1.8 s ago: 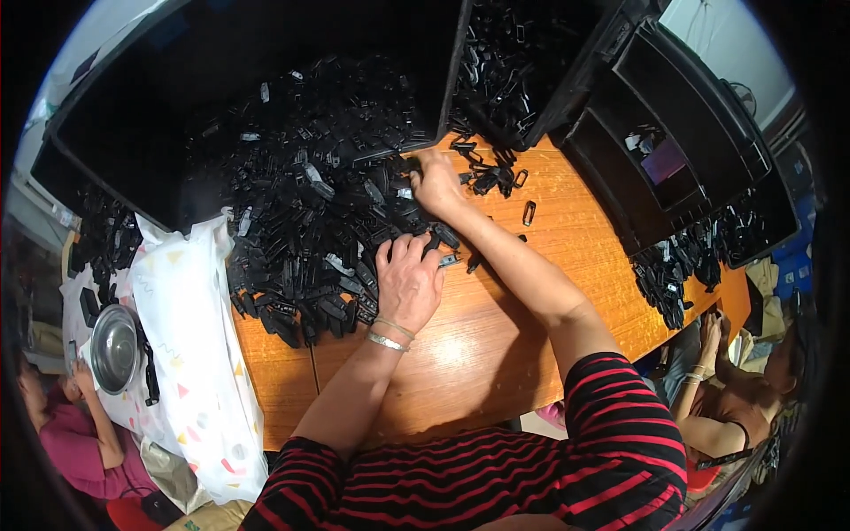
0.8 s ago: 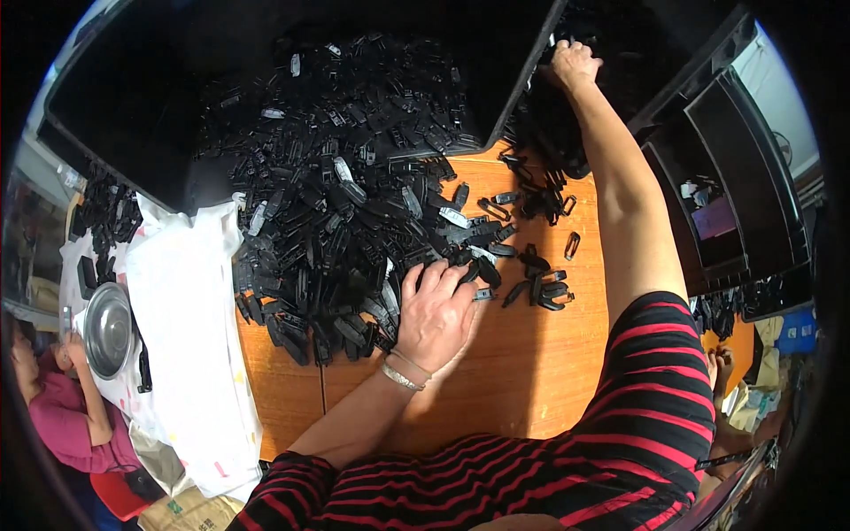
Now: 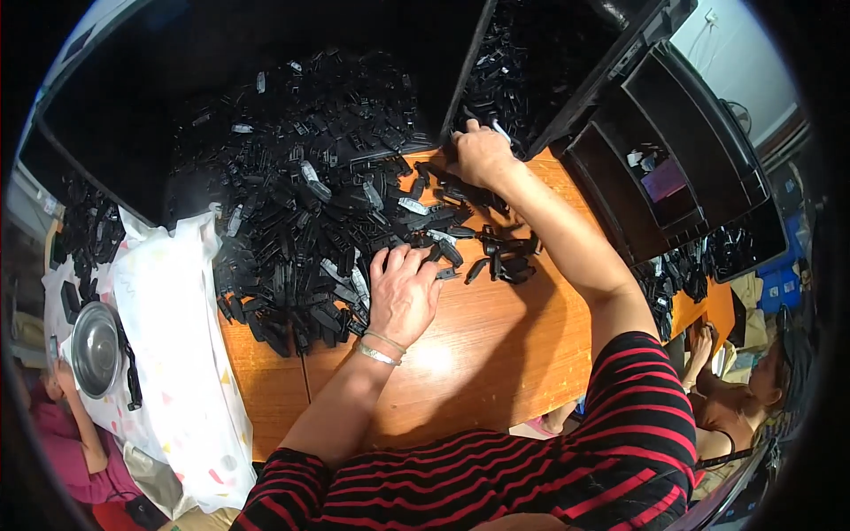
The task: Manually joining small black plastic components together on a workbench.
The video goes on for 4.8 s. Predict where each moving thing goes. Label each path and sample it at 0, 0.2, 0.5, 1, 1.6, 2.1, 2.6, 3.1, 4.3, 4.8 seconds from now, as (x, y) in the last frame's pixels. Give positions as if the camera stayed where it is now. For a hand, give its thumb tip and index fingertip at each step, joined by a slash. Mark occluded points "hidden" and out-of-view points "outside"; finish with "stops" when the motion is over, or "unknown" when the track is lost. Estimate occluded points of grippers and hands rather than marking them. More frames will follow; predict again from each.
heap of black plastic loop frames: (481, 179) (489, 152) (484, 178) (488, 160) (499, 217) (488, 206) (485, 197) (500, 240) (491, 289) (491, 289)
left hand: (438, 282)/(437, 267) (440, 284)/(440, 267) (445, 287)/(444, 268) (439, 283)/(437, 269) (436, 282)/(435, 269) (440, 282)/(439, 269) (439, 275)/(436, 266) (416, 308)/(415, 297) (451, 296)/(436, 263) (449, 282)/(442, 247)
right hand: (452, 166)/(460, 138) (478, 78)/(476, 69) (441, 64)/(440, 45) (457, 106)/(466, 86) (447, 163)/(452, 151) (480, 92)/(501, 71) (459, 134)/(476, 108) (449, 218)/(450, 190) (506, 262)/(468, 247) (516, 252)/(483, 239)

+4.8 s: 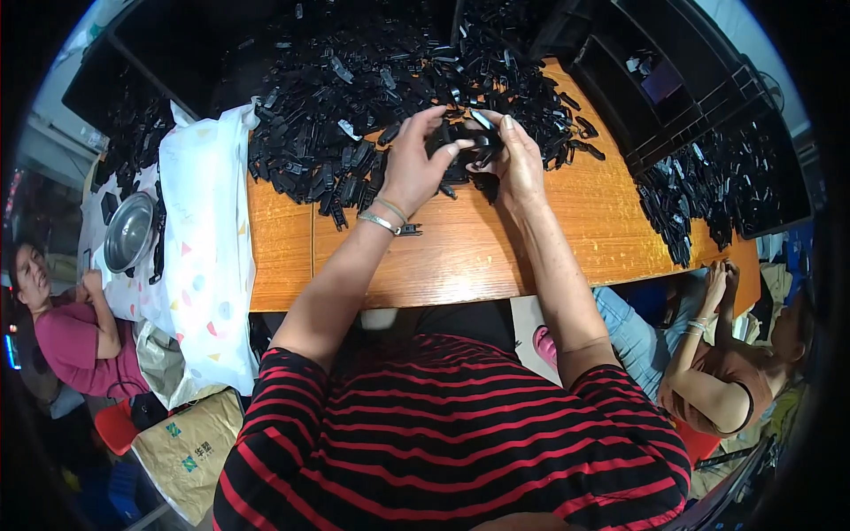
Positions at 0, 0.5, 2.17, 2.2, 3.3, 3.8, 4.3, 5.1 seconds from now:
black plastic buckle body: hidden hidden (410, 224) (408, 221) (393, 227) (393, 257) hidden hidden
black plastic loop frame: hidden hidden (429, 222) (423, 221) (403, 233) (398, 259) hidden hidden
black plastic buckle body: hidden hidden hidden hidden hidden hidden (383, 203) (384, 228)
black plastic loop frame: hidden hidden (470, 201) (470, 201) (470, 201) (470, 201) (458, 215) (439, 237)
left hand: (448, 144)/(442, 114) (485, 156)/(471, 115) (410, 237)/(406, 219) (410, 235)/(406, 217) (395, 236)/(395, 215) (384, 239)/(396, 245) (392, 215)/(377, 201) (387, 234)/(380, 220)
right hand: (506, 115)/(479, 110) (501, 120)/(477, 110) (429, 228)/(432, 213) (424, 229)/(427, 214) (404, 243)/(404, 222) (376, 270)/(383, 229) (449, 195)/(459, 183) (457, 227)/(452, 218)

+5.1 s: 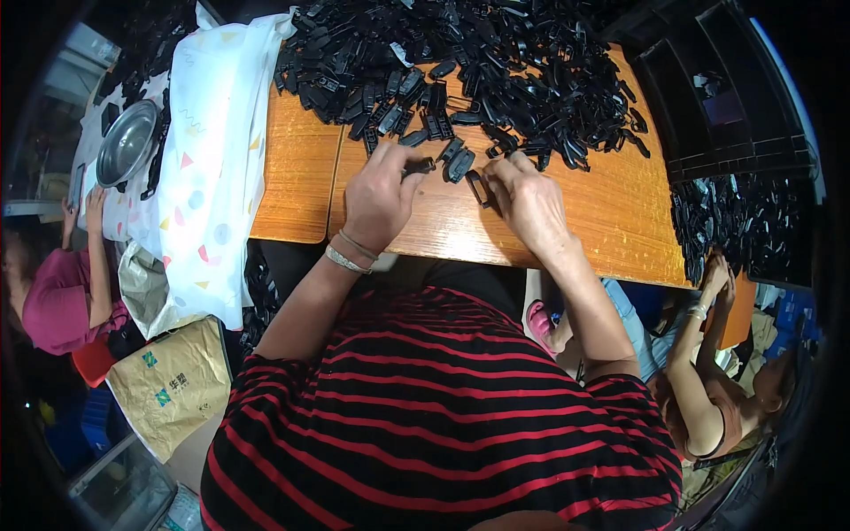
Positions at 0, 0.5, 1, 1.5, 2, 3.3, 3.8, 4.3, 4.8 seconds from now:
black plastic buckle body: (420, 166) (424, 164) (439, 160) (435, 166) (421, 213) hidden hidden hidden hidden
black plastic loop frame: (478, 189) (474, 171) (451, 165) (444, 174) (427, 216) hidden hidden hidden hidden
black plastic buckle body: hidden hidden hidden hidden (411, 141) (417, 148) (423, 161) (434, 158) (427, 166)
black plastic loop frame: hidden hidden hidden hidden (521, 162) (495, 151) (486, 178) (458, 167) (436, 179)
left hand: (421, 173)/(418, 157) (424, 168)/(427, 152) (432, 173)/(436, 151) (432, 181)/(435, 156) (412, 185)/(427, 198) (416, 148)/(409, 145) (420, 170)/(418, 155) (428, 163)/(431, 148) (426, 178)/(434, 162)
right hand: (496, 182)/(492, 172) (477, 188)/(474, 167) (455, 180)/(456, 156) (443, 186)/(448, 162) (401, 225)/(416, 178) (502, 152)/(495, 138) (495, 183)/(512, 174) (460, 176)/(464, 157) (438, 187)/(443, 166)

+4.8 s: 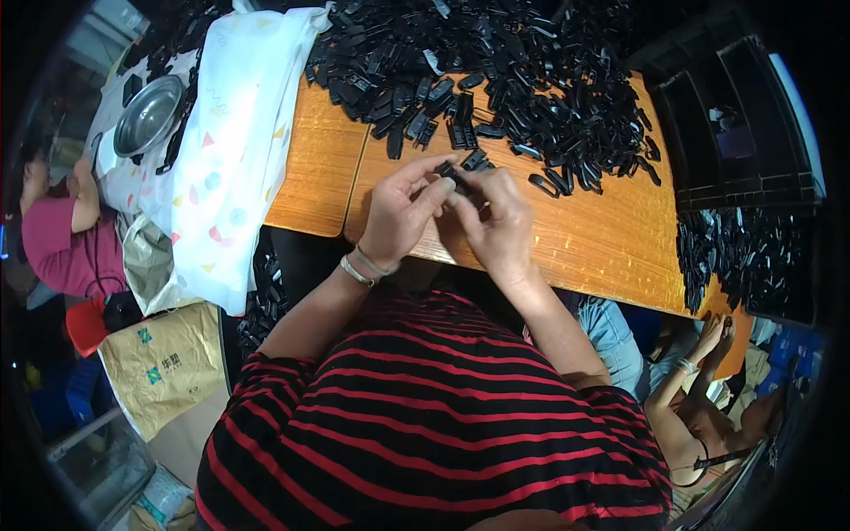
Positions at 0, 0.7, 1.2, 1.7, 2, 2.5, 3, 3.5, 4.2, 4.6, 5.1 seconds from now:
black plastic buckle body: (448, 173) (463, 210) hidden hidden hidden hidden hidden hidden hidden hidden hidden
black plastic loop frame: (461, 185) (476, 216) hidden hidden hidden hidden hidden hidden hidden hidden hidden
black plastic buckle body: (479, 174) (479, 174) (482, 164) (475, 169) (480, 166) (484, 165) (476, 164) (448, 206) hidden hidden hidden
black plastic loop frame: (543, 185) (543, 185) (537, 179) (497, 173) (489, 171) (496, 171) (488, 173) (458, 211) hidden hidden hidden
black plastic loop frame: hidden hidden hidden hidden hidden hidden hidden (531, 190) (532, 183) (530, 198) (489, 179)
left hand: (446, 184)/(455, 169) (466, 185)/(471, 205) (478, 176)/(474, 164) (470, 177)/(472, 161) (466, 169)/(474, 166) (473, 175)/(477, 162) (471, 178)/(477, 161) (438, 176)/(454, 189) (356, 218)/(353, 208) (469, 161)/(468, 149) (472, 170)/(461, 157)
right hand: (456, 194)/(464, 174) (450, 222)/(468, 196) (538, 188)/(546, 173) (494, 184)/(501, 165) (477, 185)/(483, 163) (483, 182)/(497, 169) (481, 183)/(490, 160) (426, 214)/(453, 180) (545, 201)/(532, 181) (539, 206)/(520, 184) (483, 192)/(493, 181)

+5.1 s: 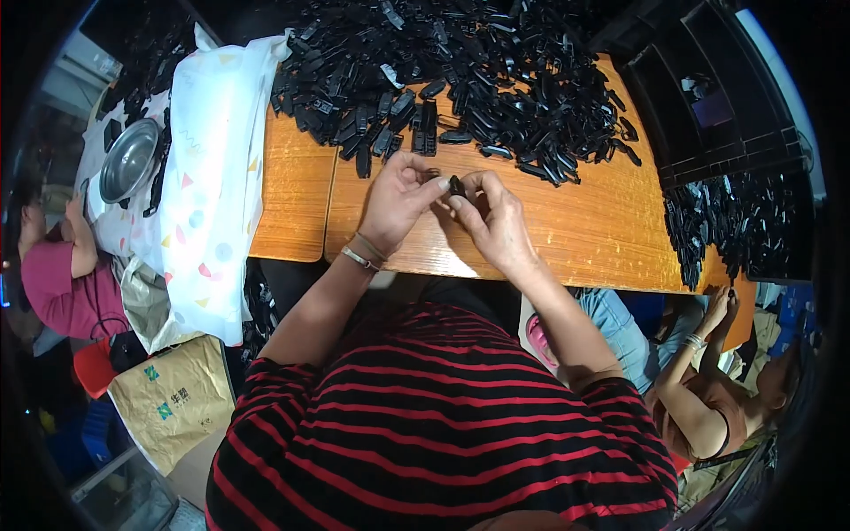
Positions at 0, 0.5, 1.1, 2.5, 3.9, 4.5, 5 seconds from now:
black plastic buckle body: hidden hidden hidden (427, 151) (436, 186) (439, 188) (437, 166)
black plastic loop frame: hidden hidden hidden (484, 166) (471, 159) (486, 168) (453, 183)
left hand: (443, 180)/(430, 168) (429, 189)/(439, 171) (429, 185)/(437, 160) (415, 159)/(419, 150) (448, 201)/(439, 201) (438, 189)/(439, 176) (430, 174)/(436, 163)
right hand: (457, 200)/(465, 187) (451, 194)/(456, 174) (447, 195)/(447, 173) (491, 173)/(492, 160) (474, 171)/(486, 162) (485, 171)/(499, 169) (452, 200)/(458, 176)

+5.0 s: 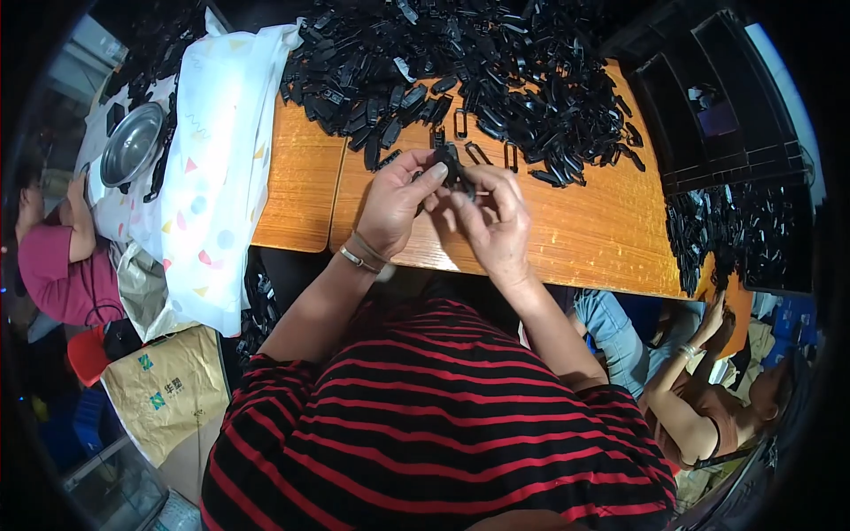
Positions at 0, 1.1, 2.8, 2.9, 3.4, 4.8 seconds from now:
black plastic buckle body: (388, 159) (388, 159) (396, 160) (398, 161) (424, 177) hidden
black plastic loop frame: (478, 155) (478, 155) (469, 179) (469, 182) (466, 181) hidden
left hand: (439, 169)/(444, 159) (441, 187)/(447, 167) (397, 169)/(389, 152) (396, 169)/(390, 152) (420, 180)/(422, 166) (282, 283)/(274, 278)
right hand: (459, 196)/(467, 173) (453, 193)/(463, 173) (479, 182)/(481, 172) (480, 185)/(482, 177) (466, 195)/(472, 177) (448, 208)/(453, 191)

